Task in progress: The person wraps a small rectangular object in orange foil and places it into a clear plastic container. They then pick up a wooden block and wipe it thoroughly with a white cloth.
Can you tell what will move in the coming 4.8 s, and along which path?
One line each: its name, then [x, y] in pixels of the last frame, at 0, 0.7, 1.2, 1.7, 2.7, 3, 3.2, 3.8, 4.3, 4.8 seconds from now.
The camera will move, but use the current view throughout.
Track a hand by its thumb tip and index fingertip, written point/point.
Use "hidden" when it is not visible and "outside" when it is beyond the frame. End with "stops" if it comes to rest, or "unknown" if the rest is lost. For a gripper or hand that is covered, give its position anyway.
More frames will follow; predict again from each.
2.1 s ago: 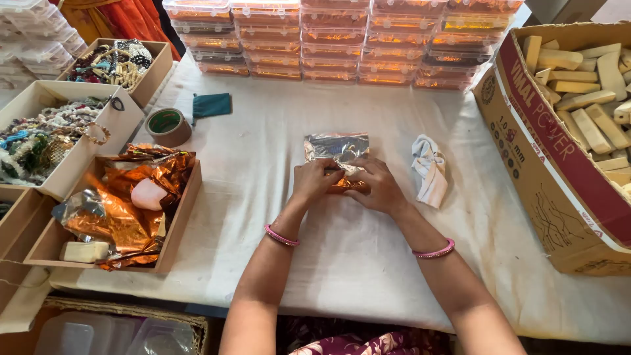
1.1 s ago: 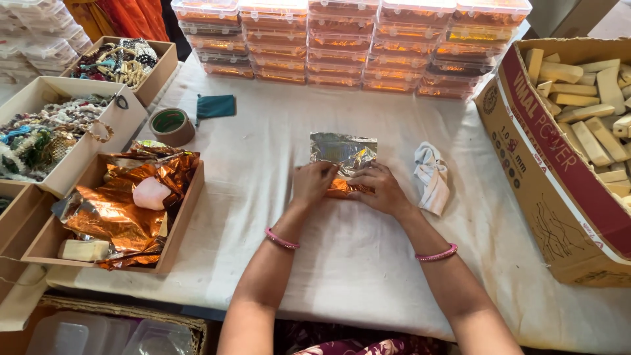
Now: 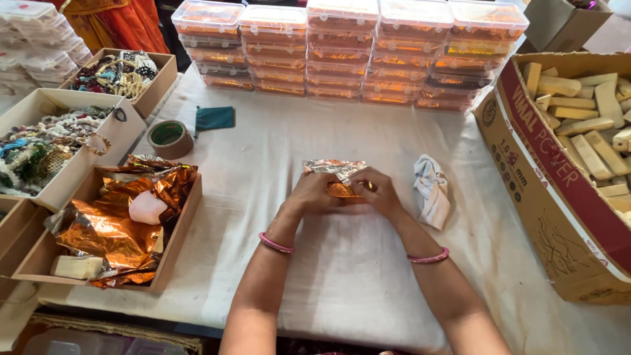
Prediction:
left hand: [346, 203]/[338, 189] [336, 193]/[335, 181] [336, 194]/[335, 181] [333, 201]/[335, 176] [336, 202]/[330, 181] stops
right hand: [353, 185]/[352, 179] [351, 198]/[345, 185] [350, 193]/[348, 179] [350, 183]/[357, 179] [351, 206]/[349, 184] [351, 207]/[350, 185] [349, 209]/[350, 184] [352, 194]/[351, 186] [358, 173]/[352, 175] [357, 178]/[359, 162]

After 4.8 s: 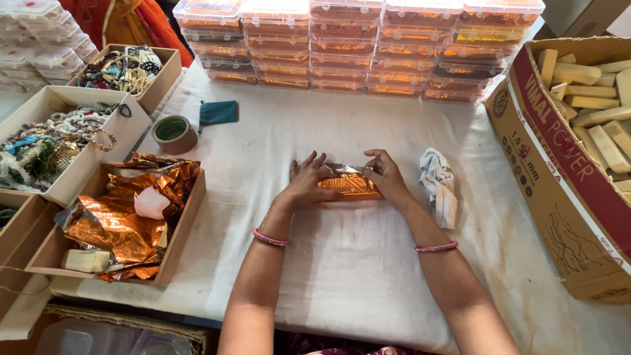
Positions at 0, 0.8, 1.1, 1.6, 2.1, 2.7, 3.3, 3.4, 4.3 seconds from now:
left hand: [339, 199]/[335, 178] [339, 199]/[334, 180] [315, 167]/[306, 167] [336, 183]/[329, 165] [337, 178]/[337, 174] [337, 174]/[338, 168] [341, 176]/[338, 171] [340, 176]/[338, 173] [331, 171]/[332, 169]
right hand: [362, 170]/[365, 154] [352, 177]/[355, 177] [352, 176]/[355, 176] [350, 178]/[354, 179] [356, 177]/[365, 173] [362, 174]/[358, 163] [351, 190]/[354, 170] [349, 194]/[349, 172] [353, 183]/[354, 170]

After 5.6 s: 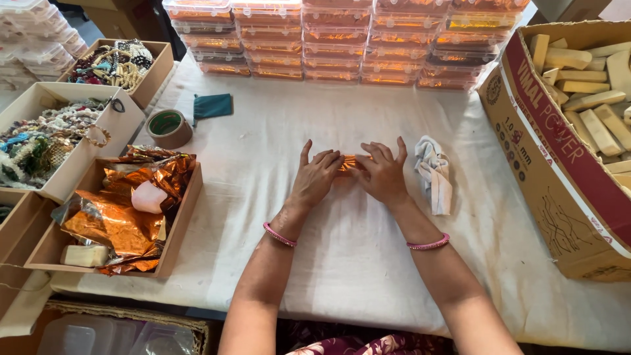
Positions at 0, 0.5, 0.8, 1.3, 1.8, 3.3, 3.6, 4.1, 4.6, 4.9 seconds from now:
white cloth: [434, 174] [434, 174] [442, 175] [445, 175] [459, 178] stops
left hand: [333, 167]/[341, 155] [332, 166]/[341, 156] [332, 165]/[340, 157] [333, 166]/[341, 157] [333, 166]/[341, 158] [337, 168]/[342, 156] [337, 169]/[342, 156] [322, 171]/[323, 163] [26, 306]/outside outside
right hand: [353, 169]/[357, 159] [380, 154]/[389, 144] [378, 155]/[389, 147] [385, 150]/[389, 148] [399, 149]/[401, 147] [353, 169]/[347, 155] [357, 168]/[346, 154] [354, 166]/[344, 153] [351, 159]/[344, 148] [350, 162]/[346, 150]

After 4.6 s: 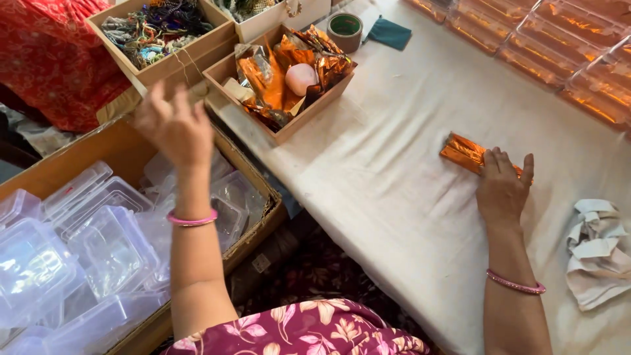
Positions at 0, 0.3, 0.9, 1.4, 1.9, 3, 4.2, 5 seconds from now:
orange foil-wrapped block: [479, 160] [480, 163] [486, 165] [500, 172] [527, 174] [465, 175] [467, 193] [458, 199]
clear plastic hinged container: hidden [180, 163] [200, 182] [395, 178] [500, 166] [502, 173] stops
left hand: [203, 107]/[184, 93] [214, 186]/[188, 176] [169, 157]/[169, 152] [347, 119]/[363, 112] [473, 133]/[479, 118] [464, 184]/[464, 173] [439, 195]/[461, 181] [434, 193]/[450, 184]
right hand: [490, 168]/[491, 154] [485, 171]/[490, 157] [489, 175]/[495, 161] [503, 180]/[505, 166] [528, 184]/[537, 172] [467, 189]/[467, 175] [473, 212]/[490, 188] [472, 215]/[477, 202]

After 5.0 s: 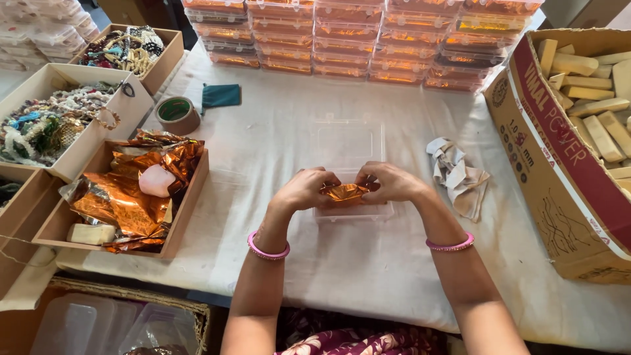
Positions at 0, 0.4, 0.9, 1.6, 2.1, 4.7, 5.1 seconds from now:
orange foil-wrapped block: [347, 193] [348, 191] [348, 188] [351, 184] [433, 76] stops
clear plastic hinged container: [351, 173] [351, 173] [351, 173] [351, 173] [346, 195] [433, 77] [433, 77]
left hand: [328, 199]/[335, 184] [333, 188]/[332, 183] [330, 203]/[331, 180] [327, 202]/[324, 184] [283, 142]/[314, 146] unknown
right hand: [365, 199]/[361, 186] [363, 186]/[361, 178] [370, 199]/[362, 178] [362, 197]/[367, 169] [411, 132]/[387, 146] [572, 72]/[594, 55] [581, 78]/[577, 68]

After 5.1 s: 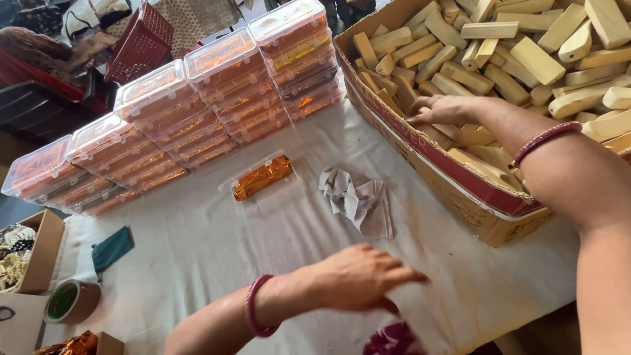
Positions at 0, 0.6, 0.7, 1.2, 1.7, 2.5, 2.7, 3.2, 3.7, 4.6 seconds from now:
pale wooden block: hidden hidden hidden hidden hidden hidden [497, 153] [322, 116] [272, 202] [243, 265]
left hand: [398, 316]/[423, 284] [375, 266]/[376, 234] [375, 267]/[377, 235] [378, 270]/[377, 239] [383, 265]/[383, 234] [377, 270]/[379, 241] [373, 264]/[373, 238] [318, 208]/[308, 193] [271, 185]/[263, 176] [216, 262]/[211, 237]
right hand: [410, 126]/[409, 114] [434, 108]/[428, 96] [419, 118]/[419, 98] [490, 113]/[517, 69] [499, 133]/[554, 91] [486, 165]/[512, 134] [494, 171]/[510, 146] [315, 137]/[330, 96] [272, 211]/[262, 199] [258, 273]/[250, 253]

